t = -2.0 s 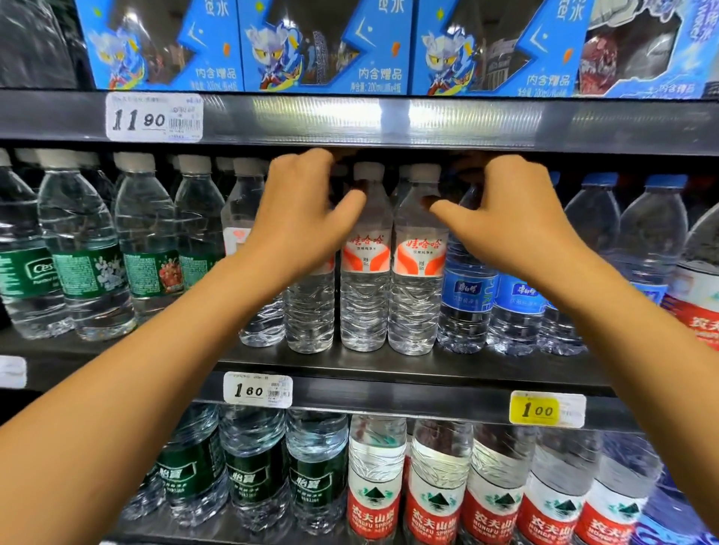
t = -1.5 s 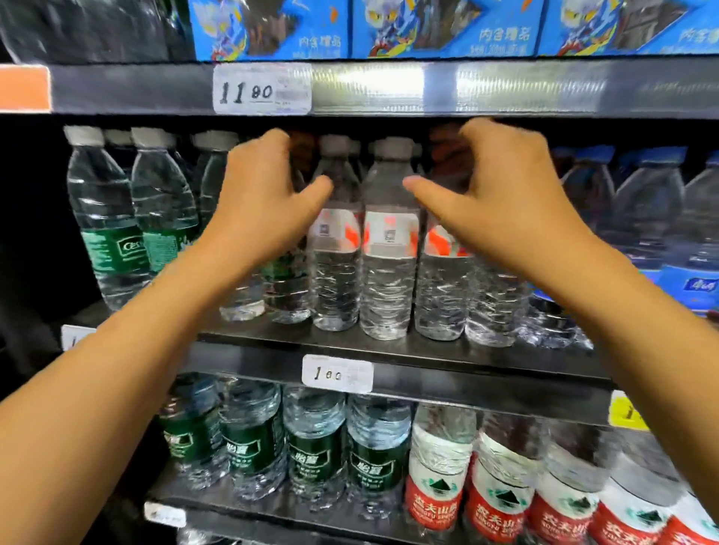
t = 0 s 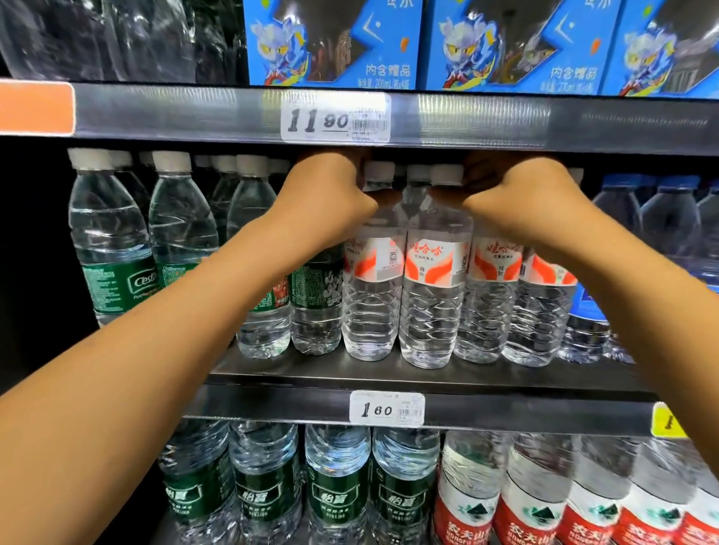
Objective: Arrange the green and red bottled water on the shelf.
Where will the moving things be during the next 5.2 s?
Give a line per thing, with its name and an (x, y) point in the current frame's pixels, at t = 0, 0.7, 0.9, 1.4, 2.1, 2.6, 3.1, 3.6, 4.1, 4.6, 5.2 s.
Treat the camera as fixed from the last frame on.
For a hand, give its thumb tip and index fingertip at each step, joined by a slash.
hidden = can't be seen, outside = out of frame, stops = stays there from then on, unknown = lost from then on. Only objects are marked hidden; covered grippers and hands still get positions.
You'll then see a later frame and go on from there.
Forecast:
red-label Wahaha water bottle: (491, 267) (491, 267) (491, 267) (491, 267) (491, 267) (491, 267) (492, 266) (492, 268) (488, 269) (485, 285) (485, 285)
red-label Wahaha water bottle: (544, 275) (544, 275) (544, 275) (544, 275) (544, 275) (544, 275) (544, 269) (548, 270) (548, 271) (558, 256) (558, 256)
left hand: (378, 193)/(350, 202) (383, 188)/(370, 182) (395, 180)/(377, 173) (396, 172)/(376, 172) (468, 167)/(415, 204) (529, 177)/(481, 173) (509, 180)/(499, 176) (513, 176)/(514, 166) (523, 177)/(491, 163) (478, 205)/(444, 208) (279, 242)/(249, 213)
right hand: (422, 187)/(450, 197) (440, 186)/(485, 211) (438, 187)/(472, 207) (444, 186)/(493, 211) (558, 194)/(548, 190) (578, 196)/(616, 215) (556, 187)/(574, 210) (557, 179)/(566, 193) (555, 185)/(556, 175) (587, 208)/(602, 200) (424, 271)/(433, 228)

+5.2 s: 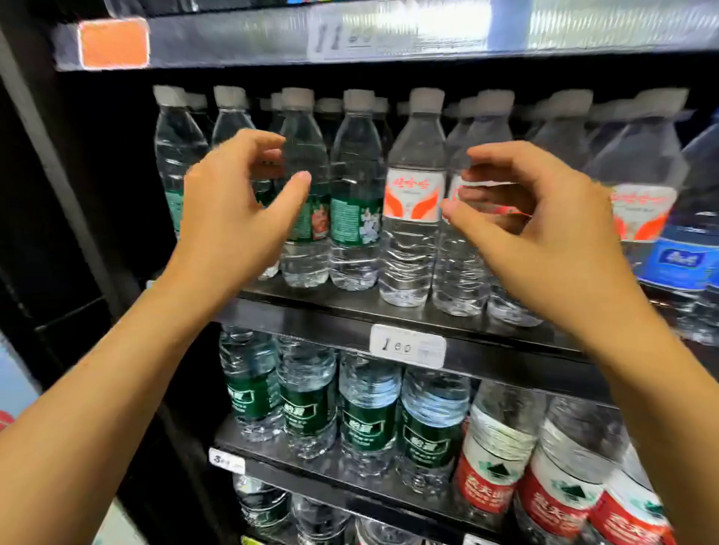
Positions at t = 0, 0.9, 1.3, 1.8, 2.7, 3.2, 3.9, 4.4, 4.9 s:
small green-label water bottle: (356, 202) (341, 198) (340, 197) (344, 197) (347, 200) (342, 199) (328, 196) (273, 213) (273, 213)
small green-label water bottle: (304, 200) (301, 195) (293, 197) (302, 197) (295, 195) (298, 196) (293, 195) (281, 210) (281, 210)
small green-label water bottle: (242, 169) (242, 169) (242, 169) (242, 169) (242, 169) (242, 169) (242, 169) (242, 169) (231, 190)
small green-label water bottle: (180, 169) (180, 169) (180, 169) (180, 169) (180, 169) (180, 169) (180, 169) (180, 169) (189, 190)
left hand: (308, 166)/(286, 140) (288, 133)/(255, 127) (308, 129)/(250, 127) (313, 124)/(268, 132) (317, 134)/(254, 138) (317, 137)/(261, 141) (308, 141)/(249, 140) (190, 120)/(189, 108) (185, 132)/(144, 130)
right hand: (447, 201)/(466, 158) (362, 133)/(365, 142) (332, 120)/(375, 133) (330, 118)/(378, 131) (354, 115)/(380, 116) (340, 110)/(381, 122) (339, 117)/(384, 145) (323, 123)/(360, 121) (184, 126)/(234, 126)

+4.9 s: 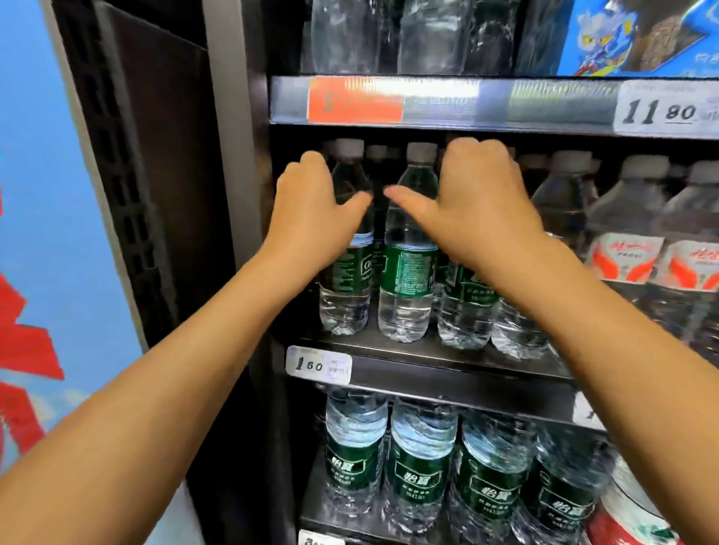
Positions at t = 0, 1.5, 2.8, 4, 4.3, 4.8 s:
left hand: (367, 186)/(325, 183) (366, 191)/(345, 197) (376, 194)/(331, 190) (379, 195)/(341, 190) (378, 196)/(339, 195) (391, 200)/(347, 164)
right hand: (386, 183)/(453, 185) (384, 198)/(449, 197) (392, 199)/(450, 193) (390, 200)/(447, 194) (391, 199)/(445, 202) (414, 199)/(451, 178)

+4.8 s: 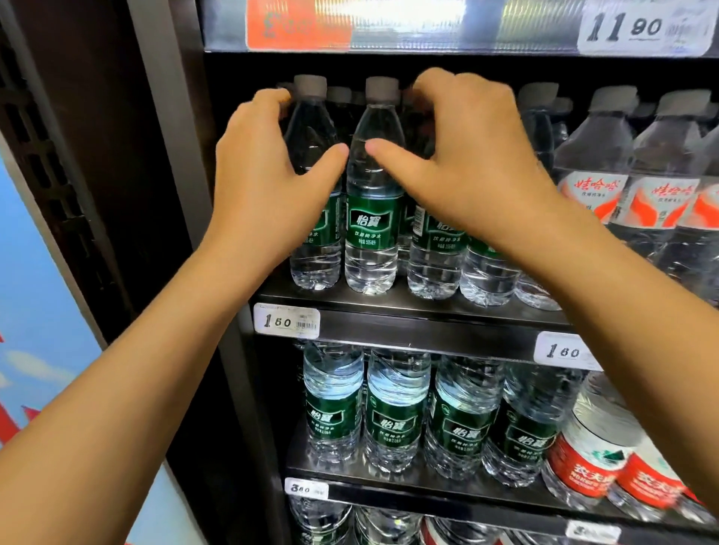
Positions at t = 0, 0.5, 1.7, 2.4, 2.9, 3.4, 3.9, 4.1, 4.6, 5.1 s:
left hand: (345, 139)/(298, 101) (313, 346)/(305, 329) (340, 346)/(312, 355) (342, 357)/(302, 373) (343, 354)/(304, 373) (343, 354)/(303, 375) (341, 353)/(307, 377) (343, 354)/(326, 369) (319, 417)/(322, 412) outside
right hand: (369, 136)/(411, 114) (453, 366)/(459, 338) (394, 369)/(440, 388) (395, 369)/(441, 391) (393, 366)/(437, 392) (394, 367)/(441, 393) (392, 367)/(438, 394) (403, 368)/(448, 395) (490, 400)/(488, 380) outside

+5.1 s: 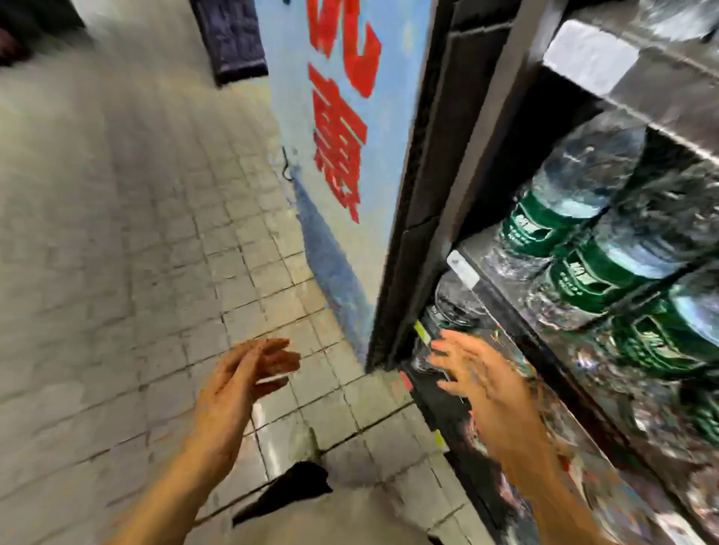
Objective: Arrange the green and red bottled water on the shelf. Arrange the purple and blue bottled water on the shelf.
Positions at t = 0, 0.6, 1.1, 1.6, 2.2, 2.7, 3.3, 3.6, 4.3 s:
left hand: (261, 341)/(289, 344) outside/(49, 354) (44, 206)/(66, 208) (18, 106)/(33, 114) (70, 2)/(80, 7) outside outside outside outside
right hand: (449, 357)/(438, 339) (228, 299)/(227, 306) (182, 201)/(187, 204) (121, 75)/(125, 77) (156, 22)/(163, 26) outside outside outside outside

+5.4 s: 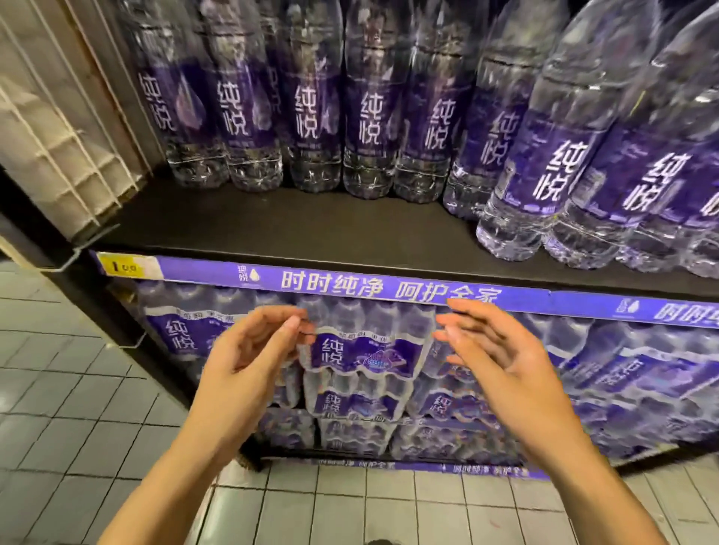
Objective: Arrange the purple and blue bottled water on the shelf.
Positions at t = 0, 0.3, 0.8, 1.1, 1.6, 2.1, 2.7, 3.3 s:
purple-label water bottle: (178, 96) (178, 96) (178, 96) (181, 84) (188, 88) (182, 86) (180, 82) (169, 79)
purple-label water bottle: (245, 96) (245, 96) (245, 96) (244, 84) (251, 92) (247, 85) (242, 82) (232, 79)
left hand: (295, 324)/(309, 315) (237, 202)/(251, 197) (119, 35)/(127, 32) outside outside outside outside outside
right hand: (453, 337)/(448, 308) (395, 197)/(390, 176) (227, 32)/(236, 12) outside outside outside outside outside

